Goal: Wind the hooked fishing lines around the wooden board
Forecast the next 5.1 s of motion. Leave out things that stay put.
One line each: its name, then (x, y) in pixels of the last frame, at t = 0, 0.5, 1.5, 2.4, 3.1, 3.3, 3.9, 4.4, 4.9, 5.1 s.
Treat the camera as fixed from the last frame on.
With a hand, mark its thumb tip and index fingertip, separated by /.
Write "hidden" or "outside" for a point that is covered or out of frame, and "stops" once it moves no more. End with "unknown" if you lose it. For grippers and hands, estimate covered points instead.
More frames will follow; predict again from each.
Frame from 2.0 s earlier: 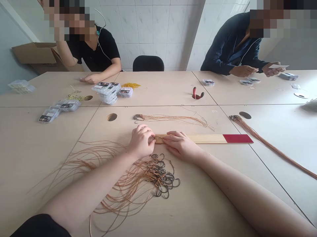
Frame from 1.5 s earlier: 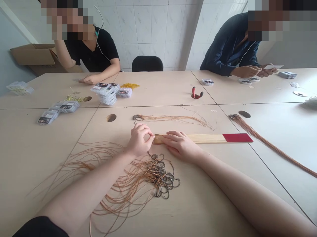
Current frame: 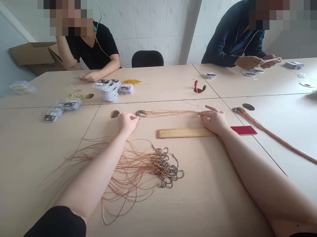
left hand: (139, 117)/(137, 119) (137, 119)/(137, 117) (137, 119)/(138, 119) (142, 122)/(144, 118) (139, 122)/(137, 121) (139, 121)/(138, 120) (163, 151)/(163, 153) (162, 148)/(163, 151) (160, 138)/(160, 139) (159, 137)/(160, 138)
right hand: (203, 117)/(198, 117) (203, 117)/(199, 116) (202, 117)/(198, 116) (202, 117)/(198, 116) (202, 117)/(198, 116) (202, 117)/(198, 116) (202, 115)/(199, 113) (181, 151)/(173, 158) (181, 155)/(179, 159) (184, 156)/(183, 160)

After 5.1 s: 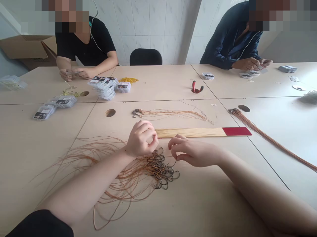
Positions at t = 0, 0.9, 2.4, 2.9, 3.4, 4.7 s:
orange fishing line with hook: (135, 160) (193, 134) (196, 129) stops
left hand: (156, 137)/(156, 138) (160, 139)/(159, 129) (160, 135)/(163, 128) stops
right hand: (180, 157)/(179, 161) (232, 102)/(226, 102) (174, 132)/(161, 128) (170, 132)/(161, 127) (165, 137)/(161, 127) (165, 137)/(160, 126)

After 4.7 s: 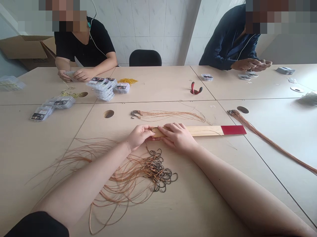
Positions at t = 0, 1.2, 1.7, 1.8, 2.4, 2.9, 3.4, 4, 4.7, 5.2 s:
right hand: (163, 139)/(159, 128) (164, 137)/(160, 128) (164, 137)/(161, 129) (164, 138)/(161, 129) (164, 137)/(161, 129) (164, 137)/(161, 129) (164, 137)/(161, 129) (164, 138)/(161, 130) (165, 135)/(165, 133) (166, 132)/(166, 129)

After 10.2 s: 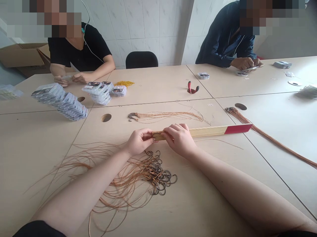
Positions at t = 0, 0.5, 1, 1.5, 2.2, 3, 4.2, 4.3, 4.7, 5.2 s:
orange fishing line with hook: (197, 136) (196, 137) (196, 138) (196, 138) (196, 138) (195, 137) (194, 136) (194, 136) (188, 134) (187, 134)
left hand: (156, 140)/(157, 135) (155, 139)/(157, 135) (149, 136)/(156, 131) (149, 136)/(156, 131) (152, 138)/(157, 133) (156, 143)/(157, 139) (155, 140)/(156, 138) (154, 139)/(155, 137) (151, 135)/(152, 134) (151, 135)/(151, 134)
right hand: (164, 133)/(165, 134) (164, 134)/(166, 136) (164, 136)/(166, 138) (164, 136)/(165, 137) (164, 136)/(166, 137) (164, 137)/(162, 136) (167, 137)/(158, 135) (168, 138)/(157, 133) (165, 138)/(156, 129) (163, 137)/(157, 129)

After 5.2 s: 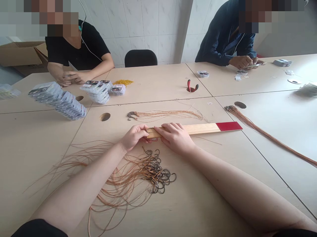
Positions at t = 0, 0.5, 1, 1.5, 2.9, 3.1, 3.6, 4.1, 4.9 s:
wooden board with red end: (194, 130) (194, 130) (196, 131) (202, 134) (197, 133) stops
right hand: (162, 136)/(156, 128) (163, 136)/(155, 128) (163, 137)/(155, 129) (166, 138)/(156, 133) (164, 137)/(156, 129) (164, 139)/(156, 129) (158, 142)/(156, 130) stops

